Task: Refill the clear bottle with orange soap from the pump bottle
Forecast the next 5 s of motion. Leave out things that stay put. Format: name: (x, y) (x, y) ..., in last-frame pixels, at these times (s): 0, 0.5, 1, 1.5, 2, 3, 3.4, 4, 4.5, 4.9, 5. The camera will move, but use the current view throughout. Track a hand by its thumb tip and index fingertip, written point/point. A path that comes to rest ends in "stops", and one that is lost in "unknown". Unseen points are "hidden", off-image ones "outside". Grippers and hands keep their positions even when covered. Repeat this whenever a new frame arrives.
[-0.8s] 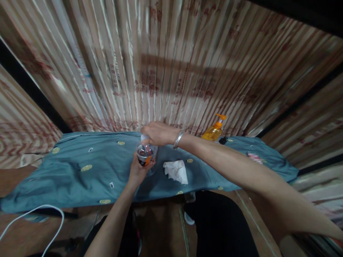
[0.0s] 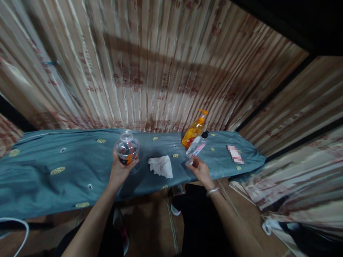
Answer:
clear bottle with pink label: (196, 147) (196, 147) (196, 147) (179, 171) (171, 193) (167, 201) (168, 201) (169, 199) (167, 193) (162, 182) (160, 180)
black bottle cap: (205, 135) (205, 135) (205, 135) (191, 154) (183, 174) (178, 175) (181, 177) (183, 178) (206, 157) (199, 164) (192, 161)
right hand: (186, 163)/(188, 158) (194, 166)/(198, 159) (193, 141)/(206, 137) (178, 170)/(185, 159) (173, 174)/(174, 175) (184, 179)/(183, 167) (186, 182)/(184, 168) (180, 187)/(180, 176) (202, 162)/(201, 157) (194, 165)/(195, 161) (190, 164)/(190, 160)

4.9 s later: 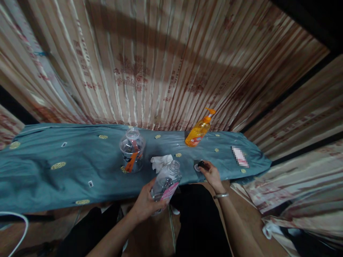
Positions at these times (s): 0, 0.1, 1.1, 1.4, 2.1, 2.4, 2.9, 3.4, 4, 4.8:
clear bottle with orange handle: (132, 151) (132, 151) (132, 151) (132, 151) (132, 162) (130, 167) (136, 168) stops
clear bottle with pink label: (166, 183) (164, 181) (170, 194) (175, 196) (176, 175) (178, 173) (190, 171) (192, 171) (192, 168) (190, 165)
black bottle cap: (203, 165) (196, 162) (193, 163) stops
left hand: (170, 199)/(169, 183) (169, 196)/(167, 181) (171, 210)/(171, 176) (138, 171)/(111, 150) (137, 168)/(128, 152) (136, 172)/(134, 155) (140, 175)/(142, 158) stops
right hand: (198, 166)/(199, 161) (194, 164)/(194, 160) (163, 216)/(165, 199) (169, 213)/(171, 202) (175, 189)/(181, 178) (184, 186)/(188, 173) (205, 180)/(201, 166) (208, 176)/(203, 163) (213, 173)/(203, 163) (214, 164)/(204, 159)

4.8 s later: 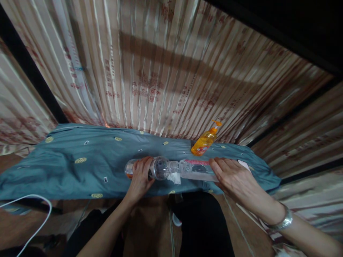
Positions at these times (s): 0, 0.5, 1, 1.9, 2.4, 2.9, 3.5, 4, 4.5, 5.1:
clear bottle with orange handle: (148, 168) (148, 169) (148, 168) (146, 167) (145, 166) (143, 159) (138, 160) (142, 161) stops
clear bottle with pink label: (197, 170) (196, 168) (193, 164) (185, 157) (188, 156) (174, 191) (181, 200) (178, 193) (173, 187) (175, 186)
black bottle cap: (199, 171) (199, 171) (199, 171) (199, 171) (199, 171) (199, 171) (199, 171) (199, 171) (197, 170) (192, 172)
left hand: (152, 175)/(154, 159) (152, 175)/(153, 159) (151, 175)/(153, 158) (151, 173)/(150, 157) (151, 172)/(146, 156) (149, 167)/(137, 153) (147, 168)/(120, 149) (185, 201)/(176, 186) (178, 192)/(172, 180) (176, 196)/(174, 183)
right hand: (220, 171)/(210, 166) (219, 168)/(209, 161) (215, 162)/(204, 155) (198, 150)/(193, 150) (208, 155)/(204, 152) (174, 203)/(175, 193) (179, 211)/(177, 201) (175, 213)/(177, 197) (200, 173)/(196, 168) (193, 177)/(186, 170)

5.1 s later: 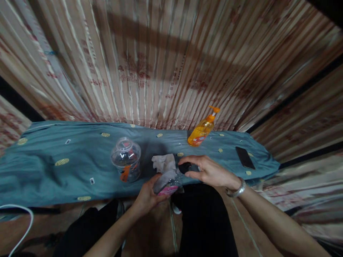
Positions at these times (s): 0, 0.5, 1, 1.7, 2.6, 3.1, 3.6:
clear bottle with pink label: (168, 183) (168, 183) (167, 183) (167, 184) (168, 183) (162, 148) (132, 136)
black bottle cap: (185, 168) (183, 171) (183, 172) (182, 172) (183, 173) (175, 132) (131, 122)
left hand: (169, 194)/(168, 179) (170, 194)/(167, 178) (169, 193)/(165, 176) (168, 194)/(166, 178) (171, 193)/(166, 175) (164, 187)/(149, 165) (162, 198)/(156, 172)
right hand: (186, 174)/(178, 166) (182, 178)/(176, 171) (180, 175)/(180, 171) (178, 178)/(176, 169) (178, 177)/(180, 173) (169, 134)/(176, 133) (126, 125)/(131, 121)

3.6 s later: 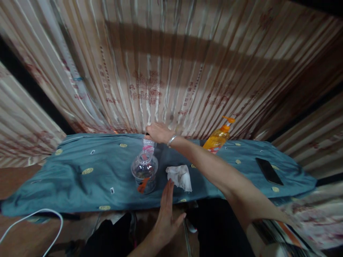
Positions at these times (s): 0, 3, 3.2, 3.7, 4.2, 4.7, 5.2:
left hand: (179, 212)/(172, 184) (191, 222)/(196, 215) (190, 222)/(196, 215) (190, 220)/(196, 213) (188, 220)/(194, 212) (188, 206)/(194, 198) (191, 191)/(192, 178)
right hand: (144, 137)/(148, 133) (147, 151)/(150, 146) (148, 151)/(151, 146) (148, 150)/(151, 142) (147, 151)/(152, 137) (218, 150)/(220, 145) (218, 126)/(220, 129)

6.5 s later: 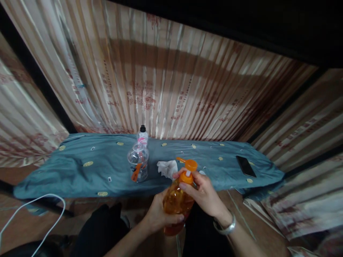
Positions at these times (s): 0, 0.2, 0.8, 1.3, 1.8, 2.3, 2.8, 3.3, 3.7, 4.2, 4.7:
orange soap bottle: (177, 205) (178, 217) (170, 207) (169, 205) (169, 201) (167, 200) (166, 199) (166, 197) (168, 193) stops
orange pump dispenser top: (188, 172) (186, 175) (184, 176) (183, 174) (179, 169) (176, 168) (174, 168) (180, 163) (200, 144) (214, 129) (214, 123)
left hand: (185, 219)/(184, 193) (184, 231)/(186, 203) (179, 221)/(176, 192) (177, 217)/(174, 189) (176, 212)/(173, 187) (175, 211)/(171, 186) stops
right hand: (180, 183)/(176, 177) (182, 192)/(175, 172) (176, 185)/(178, 170) (177, 184)/(175, 173) (179, 181)/(174, 171) (175, 179)/(169, 170) (174, 181)/(169, 168) (179, 173)/(173, 165) (194, 155)/(197, 145) (206, 141)/(203, 132) (209, 132)/(207, 126)

